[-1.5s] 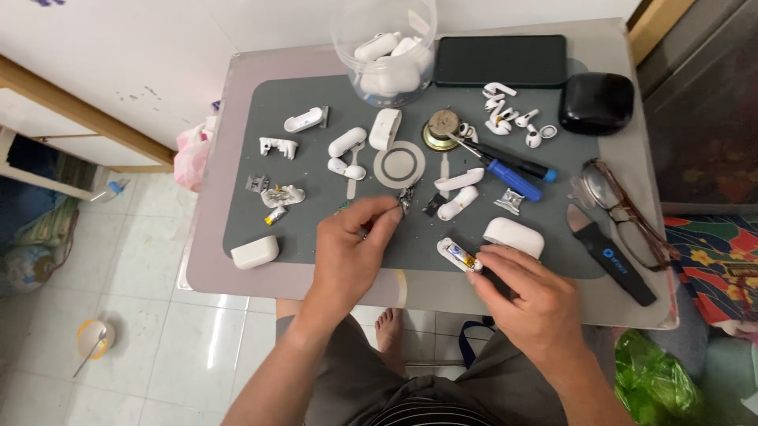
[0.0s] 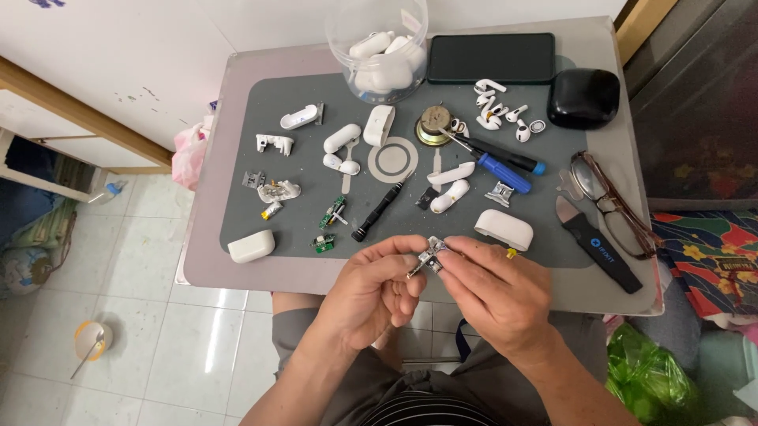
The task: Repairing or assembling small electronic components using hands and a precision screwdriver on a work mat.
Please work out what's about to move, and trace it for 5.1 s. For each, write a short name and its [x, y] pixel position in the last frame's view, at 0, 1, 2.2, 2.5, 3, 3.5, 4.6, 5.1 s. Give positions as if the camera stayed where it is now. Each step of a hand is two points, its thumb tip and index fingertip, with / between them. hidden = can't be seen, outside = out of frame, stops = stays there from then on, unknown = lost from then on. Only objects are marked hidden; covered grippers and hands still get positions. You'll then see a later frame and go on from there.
small black circuit board: [428, 257] [435, 257] [500, 228] [478, 246] [449, 246] [432, 255] stops
white earbud case insert with battery: hidden hidden [447, 252] [447, 251] [426, 255] stops
left hand: [414, 261]/[426, 248] [415, 266]/[433, 255] [417, 262]/[416, 222] [432, 256]/[443, 220] [417, 277]/[414, 228] [427, 252]/[438, 238] [417, 265]/[424, 243] [415, 261]/[425, 250]
right hand: [444, 259]/[443, 255] [448, 275]/[445, 244] [522, 246]/[536, 215] [503, 262]/[518, 228] [469, 259]/[480, 231] [456, 259]/[452, 253] [446, 257]/[445, 247] [447, 259]/[445, 248]

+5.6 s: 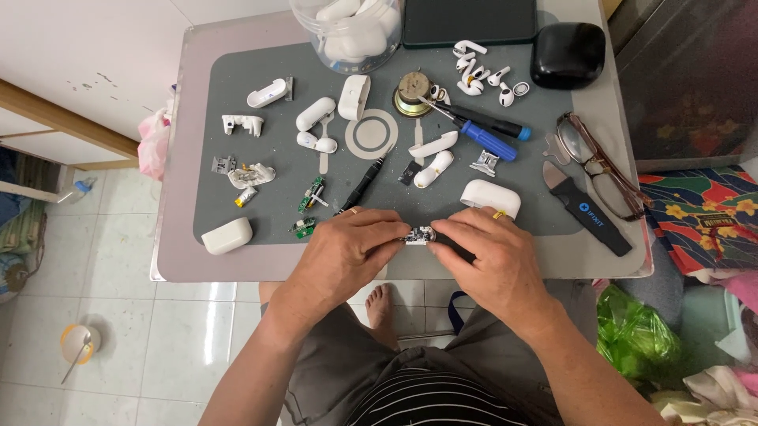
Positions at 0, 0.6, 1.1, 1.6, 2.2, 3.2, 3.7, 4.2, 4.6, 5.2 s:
small black circuit board: [419, 234] [418, 234] [415, 234] [410, 233] [415, 231] [401, 220] stops
white earbud case insert with battery: [418, 239] [418, 240] [416, 239] [419, 244] [419, 243] [404, 223] [405, 225] [407, 224] [403, 225] hidden
black precision screwdriver with silver rings: [364, 185] [364, 185] [364, 185] [364, 185] [364, 185] [364, 185] [364, 185] [364, 185] [371, 173] [365, 213]
left hand: [401, 244]/[413, 230] [402, 243]/[413, 230] [397, 243]/[409, 231] [400, 248]/[402, 226] [414, 262]/[410, 229] [395, 232]/[393, 224] [398, 239]/[394, 224] [399, 236]/[400, 217] [368, 193]/[363, 173] [360, 202]/[363, 194]
right hand: [436, 238]/[433, 225] [433, 237]/[423, 228] [430, 235]/[420, 218] [427, 256]/[418, 219] [433, 251]/[427, 212] [495, 166]/[498, 146] [515, 131]/[509, 107] [507, 123]/[502, 113] [493, 123]/[495, 104] [385, 254]/[388, 230]

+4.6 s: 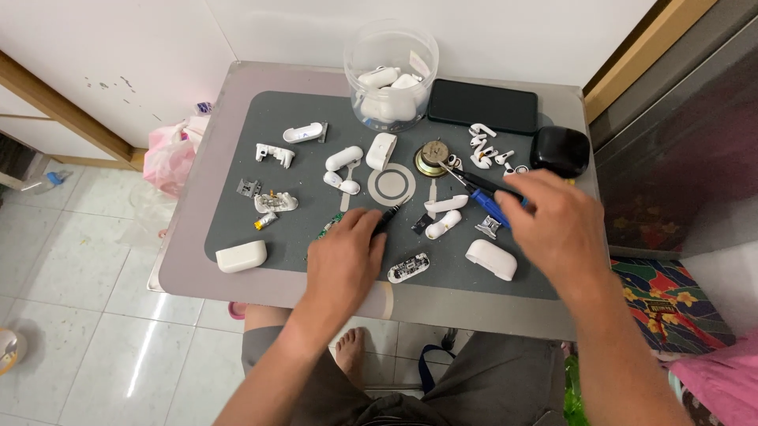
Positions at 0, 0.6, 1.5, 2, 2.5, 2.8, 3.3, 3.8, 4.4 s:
black precision screwdriver with silver rings: [385, 219] [386, 254] [485, 247] [554, 135] [501, 139] [496, 141] [496, 141] [510, 252] [493, 271]
left hand: [381, 236]/[379, 218] [382, 243]/[385, 237] [429, 235]/[447, 275] [418, 280]/[408, 249] [416, 273]/[410, 258] stops
right hand: [498, 195]/[501, 180] [402, 293]/[410, 271] [486, 244]/[515, 206] [556, 121]/[601, 77] [495, 134]/[513, 105] [484, 137]/[496, 111] [492, 136]/[508, 109] [521, 249]/[542, 216] [504, 266]/[526, 238]

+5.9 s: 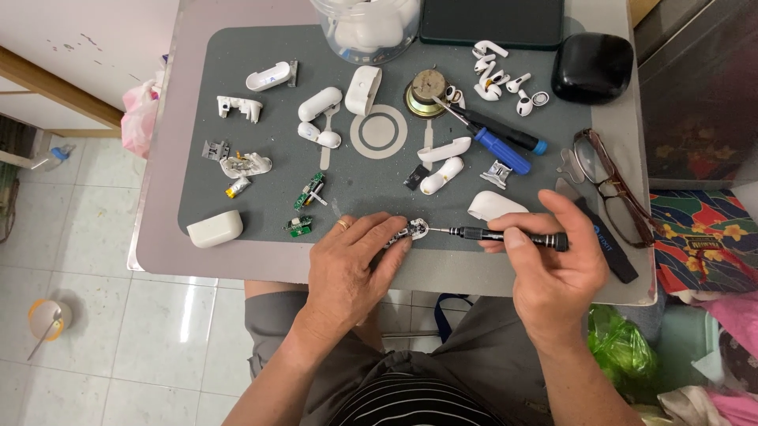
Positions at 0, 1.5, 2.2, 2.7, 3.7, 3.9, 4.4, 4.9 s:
black precision screwdriver with silver rings: [500, 235] [486, 257] [484, 257] [484, 258] [500, 228] stops
right hand: [515, 231]/[542, 194] [491, 267]/[504, 244] [488, 266]/[496, 246] [486, 264]/[493, 244] [516, 213]/[540, 177] [512, 213]/[533, 179] [511, 214]/[528, 182] [509, 214]/[524, 185]

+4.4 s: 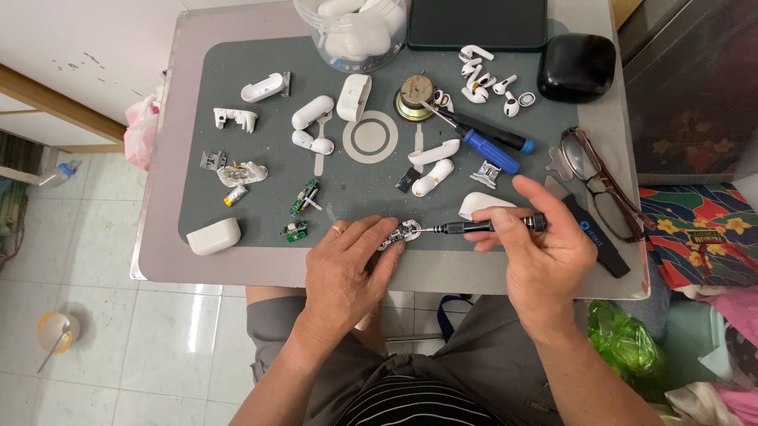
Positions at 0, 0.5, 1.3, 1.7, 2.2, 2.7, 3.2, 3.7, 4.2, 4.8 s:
left hand: [399, 240]/[395, 224] [400, 240]/[396, 224] [401, 240]/[397, 224] [400, 240]/[396, 224] [404, 242]/[397, 220] [411, 238]/[408, 219] [412, 241]/[409, 229] stops
right hand: [498, 212]/[514, 181] [496, 213]/[511, 183] [507, 213]/[509, 189] [506, 215]/[509, 192] [499, 217]/[506, 191] [502, 212]/[509, 186] [500, 215]/[505, 186] [507, 217]/[510, 189] [510, 219]/[514, 191] [500, 226]/[507, 196]

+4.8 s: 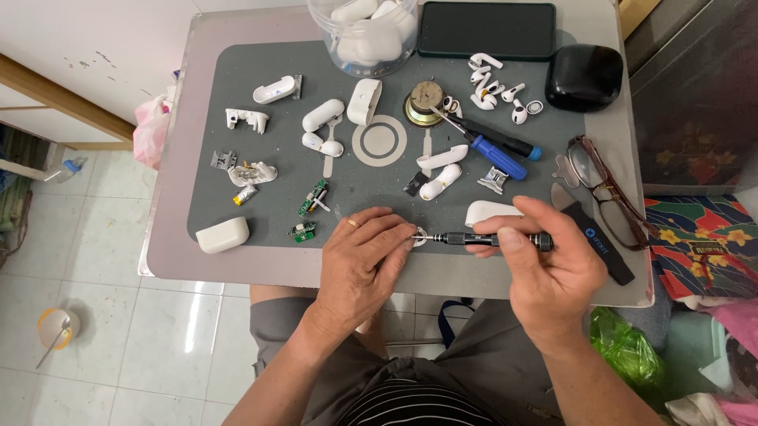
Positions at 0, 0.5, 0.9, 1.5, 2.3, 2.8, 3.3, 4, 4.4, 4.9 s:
white earbud case insert with battery: [419, 237] [419, 238] [418, 237] [417, 238] [416, 237] [415, 238] [416, 238] [411, 238] [398, 242] [398, 242]
black precision screwdriver with silver rings: [486, 239] [481, 244] [468, 256] [468, 253] [463, 256] [464, 256] [462, 256] [463, 254] [480, 235] [476, 210]
left hand: [411, 239]/[414, 230] [411, 239]/[414, 230] [410, 239]/[411, 229] [407, 237]/[411, 231] [405, 237]/[410, 229] [405, 236]/[409, 230] [405, 237]/[409, 230] [401, 236]/[404, 228] [380, 216]/[392, 213] [392, 210]/[397, 195]
right hand: [509, 231]/[516, 201] [497, 236]/[506, 209] [470, 257]/[479, 232] [479, 247]/[486, 225] [475, 249]/[480, 229] [476, 250]/[481, 230] [471, 250]/[471, 238] [453, 248]/[472, 218] [490, 226]/[510, 193] [489, 198]/[510, 162]

